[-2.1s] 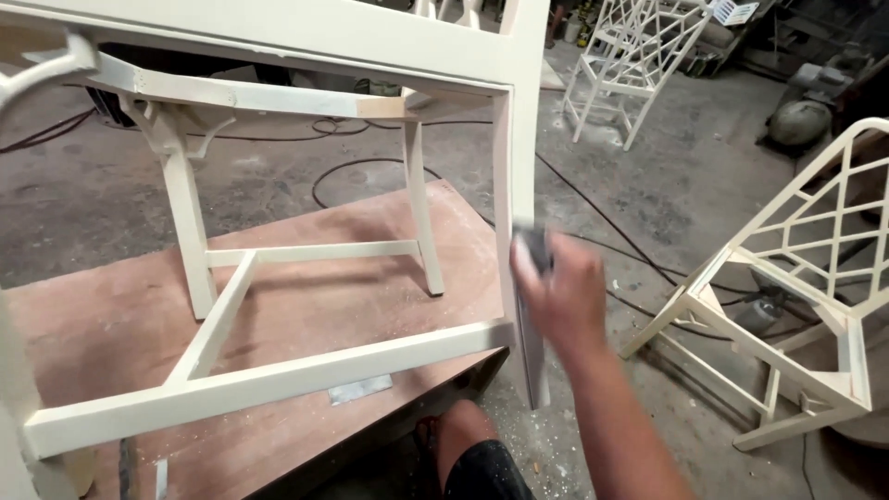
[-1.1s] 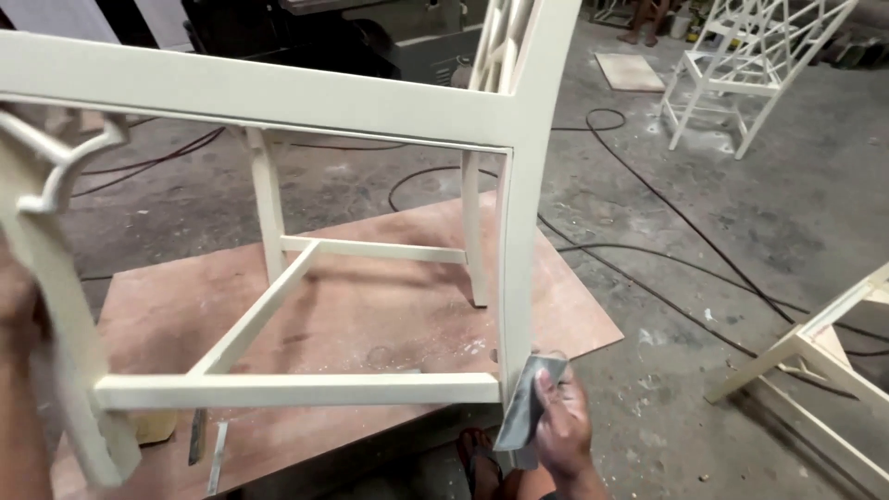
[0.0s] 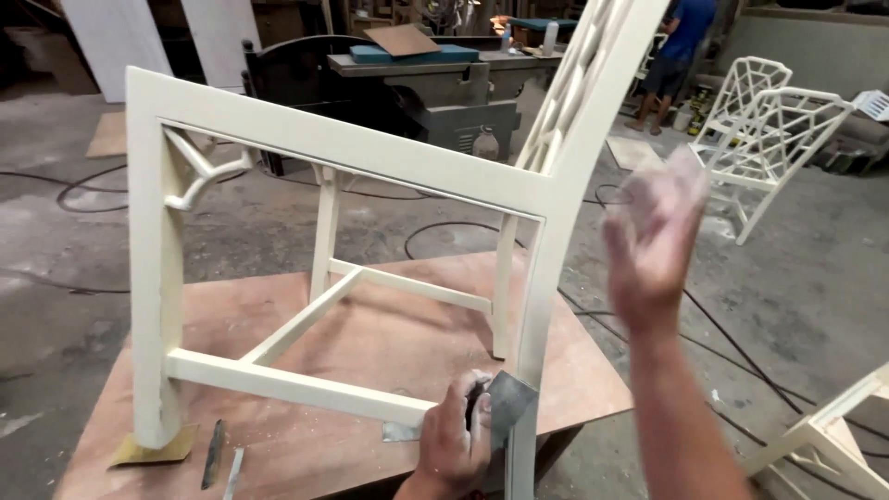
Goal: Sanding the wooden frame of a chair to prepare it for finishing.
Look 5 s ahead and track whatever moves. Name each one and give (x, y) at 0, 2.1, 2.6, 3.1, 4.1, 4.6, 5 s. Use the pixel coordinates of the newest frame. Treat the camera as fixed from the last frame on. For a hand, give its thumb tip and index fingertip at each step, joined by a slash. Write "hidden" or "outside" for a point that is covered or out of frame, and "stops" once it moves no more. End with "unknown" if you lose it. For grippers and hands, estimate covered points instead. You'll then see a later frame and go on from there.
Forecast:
gray folded sandpaper: (506, 407) (195, 147) (511, 224) (473, 212) (465, 216) (499, 223) (495, 223)
left hand: (484, 401)/(486, 377) (239, 185)/(206, 127) (476, 259)/(521, 212) (474, 244)/(515, 212) (453, 247)/(507, 223) (475, 257)/(527, 230) (465, 251)/(523, 225)

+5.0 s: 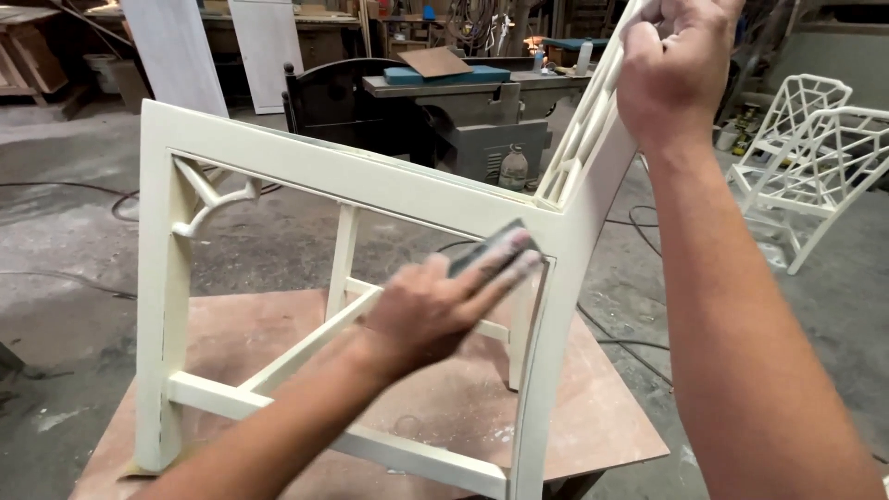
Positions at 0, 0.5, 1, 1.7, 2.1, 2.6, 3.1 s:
gray folded sandpaper: (497, 253) (412, 245) (465, 247) (454, 232) (474, 227) (527, 232) (458, 227)
left hand: (464, 281)/(527, 256) (410, 280)/(450, 248) (441, 264)/(500, 260) (436, 270)/(494, 260) (452, 266)/(519, 248) (497, 268)/(557, 247) (435, 270)/(505, 249)

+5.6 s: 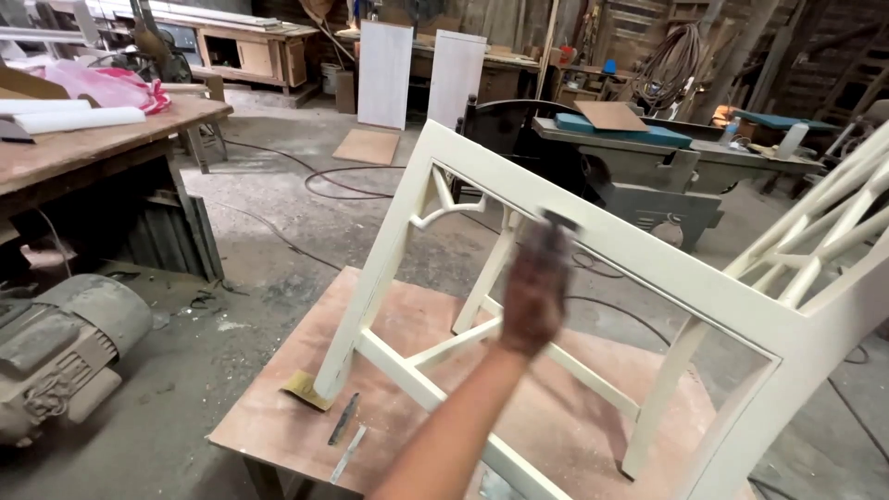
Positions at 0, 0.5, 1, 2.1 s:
cream wooden chair frame: hidden hidden (619, 213) (575, 210)
gray folded sandpaper: (553, 236) (524, 195) (592, 228) (701, 298)
left hand: (568, 268)/(574, 234) (539, 232)/(541, 194) (555, 247)/(616, 241) (671, 298)/(740, 319)

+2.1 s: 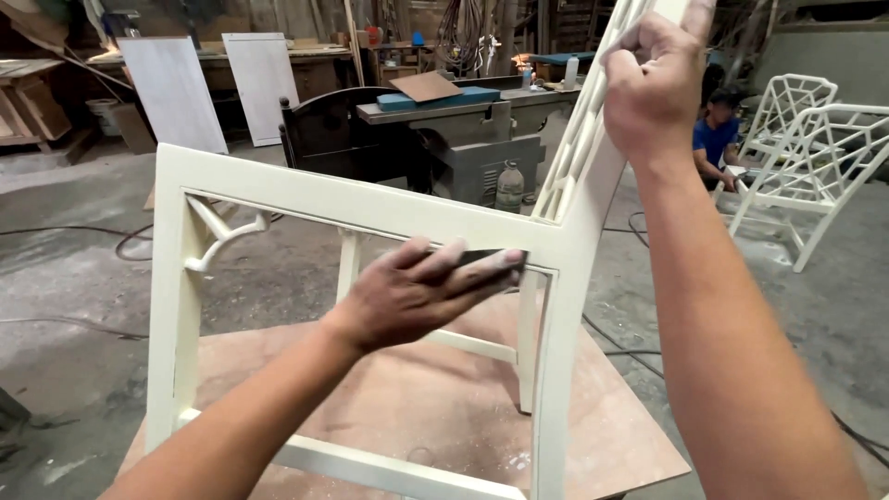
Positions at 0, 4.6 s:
cream wooden chair frame: (364, 208) (410, 231)
gray folded sandpaper: (486, 264) (302, 268)
left hand: (463, 273)/(521, 272) (294, 268)/(289, 265)
right hand: (622, 54)/(616, 69) (643, 69)/(647, 79)

